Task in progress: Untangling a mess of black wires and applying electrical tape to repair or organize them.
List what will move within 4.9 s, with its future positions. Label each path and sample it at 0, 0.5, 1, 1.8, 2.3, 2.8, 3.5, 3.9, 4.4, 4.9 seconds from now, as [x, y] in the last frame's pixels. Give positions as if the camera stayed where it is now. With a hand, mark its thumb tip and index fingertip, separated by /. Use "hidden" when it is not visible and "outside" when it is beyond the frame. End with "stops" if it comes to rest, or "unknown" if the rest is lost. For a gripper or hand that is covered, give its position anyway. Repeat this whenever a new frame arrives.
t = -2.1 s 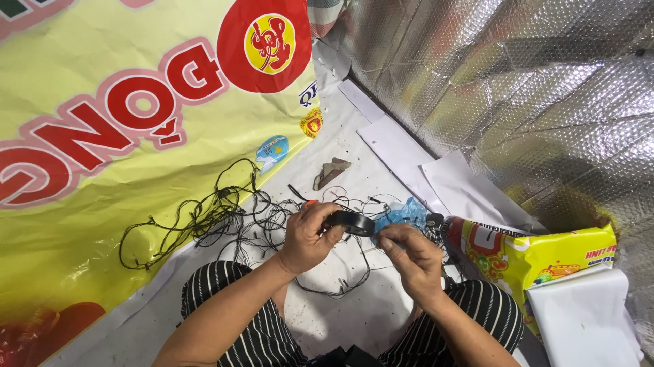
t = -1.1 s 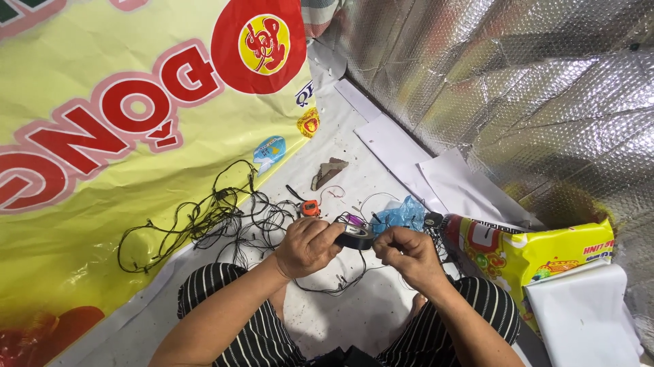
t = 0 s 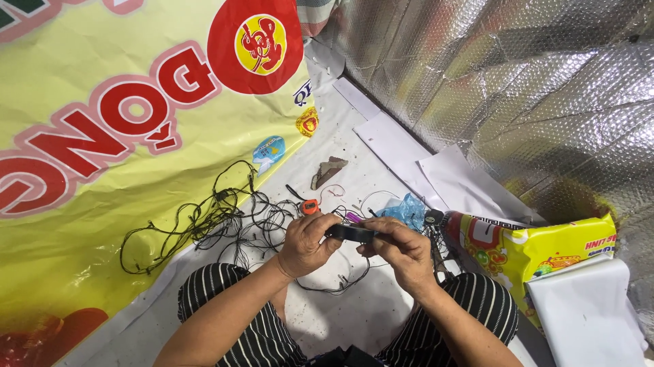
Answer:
left hand: [343, 232]/[341, 220] [344, 233]/[342, 221] [344, 232]/[342, 221] [344, 230]/[340, 220] [341, 231]/[337, 217] [337, 236]/[343, 223] [340, 236]/[339, 222] [345, 232]/[345, 216] [351, 219]/[357, 209] [348, 221]/[360, 213]
right hand: [374, 240]/[366, 226] [375, 241]/[369, 228] [372, 240]/[366, 228] [379, 234]/[371, 222] [374, 240]/[371, 243] [374, 245]/[374, 249] [377, 240]/[374, 237] [366, 239]/[360, 235] stops

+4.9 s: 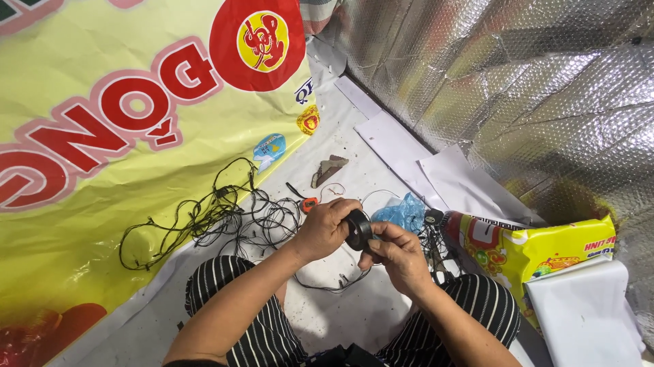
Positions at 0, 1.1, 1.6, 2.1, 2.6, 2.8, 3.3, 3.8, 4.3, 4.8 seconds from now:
black electrical tape roll: [358, 229] [354, 252] [356, 244] [357, 243] [359, 244] [360, 243] stops
left hand: [351, 219]/[363, 210] [356, 246]/[368, 240] [359, 239]/[367, 226] [351, 236]/[365, 219] [350, 234]/[365, 218] stops
right hand: [372, 243]/[363, 234] [378, 256]/[375, 247] [367, 263]/[375, 259] [369, 263]/[371, 262] [374, 264]/[382, 269] [374, 264]/[378, 269] [377, 263]/[382, 268] [374, 262]/[376, 263] stops

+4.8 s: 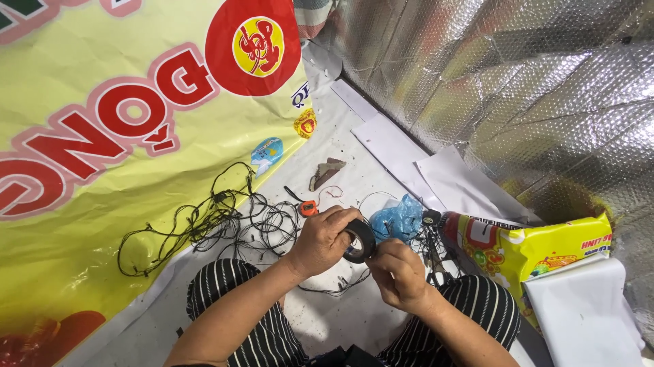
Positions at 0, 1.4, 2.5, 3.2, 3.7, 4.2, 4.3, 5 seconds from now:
left hand: [345, 232]/[360, 219] [344, 220]/[354, 211] [346, 222]/[361, 216] [338, 218]/[353, 209] [347, 222]/[360, 217] [344, 220]/[360, 214] [344, 218]/[358, 212] [354, 228]/[360, 220]
right hand: [371, 260]/[376, 261] [370, 253]/[366, 254] [369, 246]/[370, 248] [369, 247]/[362, 245] [367, 247]/[365, 251] [370, 246]/[369, 248] [370, 246]/[369, 249] [373, 243]/[372, 232]

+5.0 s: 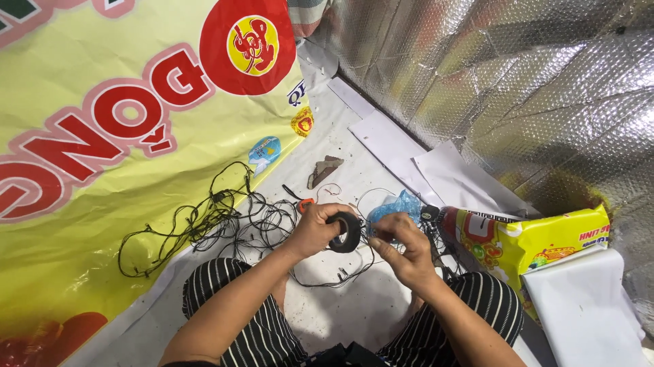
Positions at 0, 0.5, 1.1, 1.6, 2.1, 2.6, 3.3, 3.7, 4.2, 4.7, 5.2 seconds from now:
black electrical tape roll: [344, 232] [348, 239] [349, 229] [358, 236] [360, 234] [344, 217] [349, 218] [352, 223] [356, 216] stops
thin black wire strand: [337, 282] [337, 282] [336, 277] [342, 266] [341, 271] stops
left hand: [351, 226]/[357, 217] [356, 232]/[361, 223] [352, 226]/[358, 219] [356, 216]/[356, 211] [363, 233]/[360, 239] [357, 228]/[346, 227] [363, 236]/[350, 232] [360, 237]/[348, 236] [368, 231]/[362, 225] stops
right hand: [370, 240]/[369, 229] [363, 237]/[362, 233] [367, 235]/[368, 238] [381, 223]/[381, 228] [379, 226]/[379, 229] [386, 220]/[384, 200] [367, 230]/[367, 226] [366, 229]/[367, 232] [374, 224]/[375, 228] [376, 228]/[376, 221] [372, 217]/[372, 214]

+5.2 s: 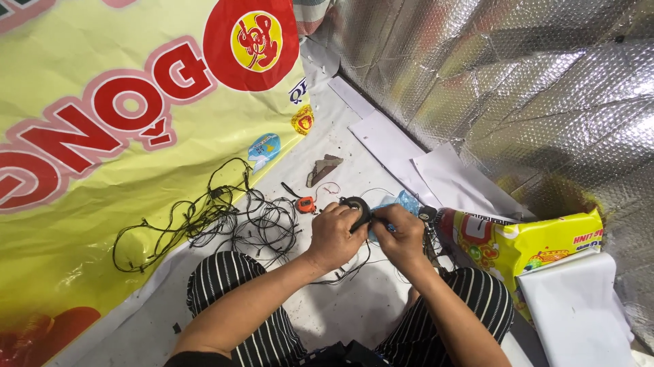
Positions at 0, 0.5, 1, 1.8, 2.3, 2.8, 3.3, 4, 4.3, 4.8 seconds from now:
black electrical tape roll: [355, 213] [357, 231] [373, 269] [366, 322] stops
thin black wire strand: [342, 275] [342, 273] [332, 215] [327, 209] [342, 206] [351, 207] [352, 205] [345, 205] [347, 207] [349, 210]
small piece of black tape: hidden [380, 194] [377, 193] [371, 191] [370, 164] [374, 160] [370, 168] [349, 200] stops
left hand: [371, 227]/[360, 221] [361, 214]/[358, 204] [330, 185]/[336, 172] [328, 193]/[340, 156] [336, 201]/[344, 177] [342, 208]/[345, 215] [344, 208]/[346, 212] [346, 212]/[348, 209] [350, 210]/[349, 212] [351, 214]/[349, 218]
right hand: [372, 217]/[372, 214] [398, 214]/[406, 195] [379, 263]/[372, 229] [359, 233]/[364, 194] [364, 203]/[371, 161] [369, 200]/[378, 155] [369, 210]/[369, 166] [367, 225]/[349, 197] stops

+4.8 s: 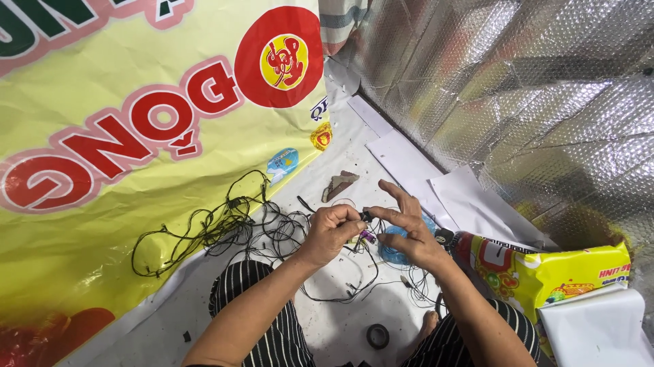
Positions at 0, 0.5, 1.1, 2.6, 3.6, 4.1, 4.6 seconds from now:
thin black wire strand: [365, 221] [370, 227] [372, 228] [372, 239] stops
small piece of black tape: [366, 215] [372, 221] [375, 224] [373, 238] stops
left hand: [366, 225]/[364, 229] [367, 233]/[366, 238] [370, 237]/[369, 238] [366, 238]/[370, 243] [366, 237]/[370, 244] [366, 240]/[373, 245] [371, 245]/[373, 237]
right hand: [378, 238]/[365, 210] [382, 234]/[380, 202] [381, 234]/[378, 232] [381, 236]/[377, 234] [379, 243]/[375, 238] [377, 239]/[379, 243] [381, 239]/[381, 241]

